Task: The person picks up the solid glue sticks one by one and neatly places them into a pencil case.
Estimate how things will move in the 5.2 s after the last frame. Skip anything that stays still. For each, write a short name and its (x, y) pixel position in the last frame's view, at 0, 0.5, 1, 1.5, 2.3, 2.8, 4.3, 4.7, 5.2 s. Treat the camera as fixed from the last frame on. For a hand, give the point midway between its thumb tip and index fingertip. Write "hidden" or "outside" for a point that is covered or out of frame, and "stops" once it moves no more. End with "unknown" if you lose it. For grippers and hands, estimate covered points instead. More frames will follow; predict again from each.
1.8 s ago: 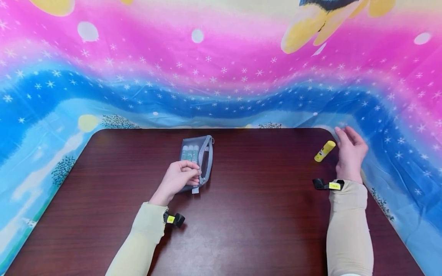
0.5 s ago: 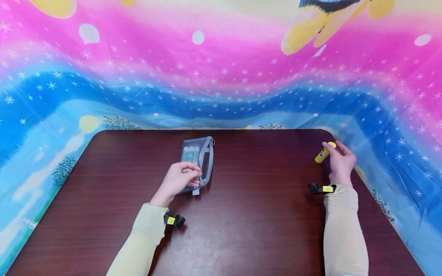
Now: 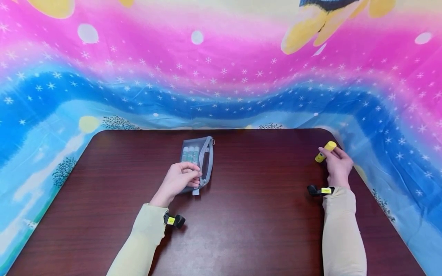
yellow glue stick: (325, 152) (325, 151) (326, 151) (325, 150) (324, 148) (322, 146) (313, 141) (311, 140) (307, 138)
right hand: (330, 146) (327, 149) (325, 150) (325, 148) (324, 147) (322, 145) (315, 139) (313, 139) (307, 137)

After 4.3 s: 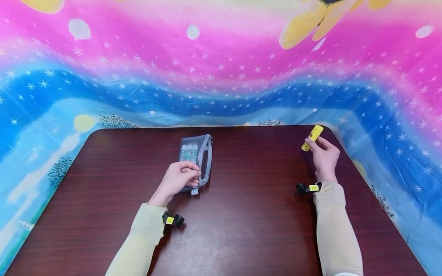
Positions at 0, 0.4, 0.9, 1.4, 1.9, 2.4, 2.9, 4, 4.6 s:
yellow glue stick: (312, 138) (310, 137) (306, 135) (300, 134) (292, 131) (283, 133) (278, 131) (266, 130) (258, 131)
right hand: (314, 136) (312, 136) (306, 134) (302, 133) (293, 130) (285, 130) (280, 129) (269, 128) (260, 129)

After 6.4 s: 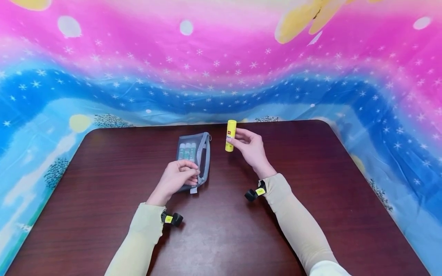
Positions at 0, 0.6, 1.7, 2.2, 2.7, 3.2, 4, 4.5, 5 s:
yellow glue stick: (230, 136) (226, 138) (216, 145) (211, 148) (210, 150) (208, 153) (198, 155) stops
right hand: (232, 134) (229, 137) (219, 142) (215, 145) (214, 147) (212, 149) (212, 150) (216, 144) (227, 134)

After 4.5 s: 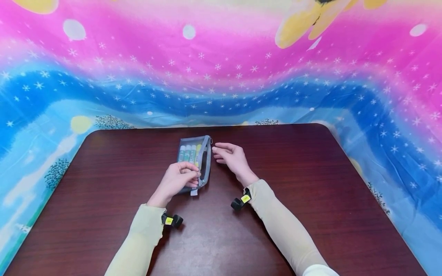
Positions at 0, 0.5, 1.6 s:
right hand: (216, 146) (228, 136) unknown

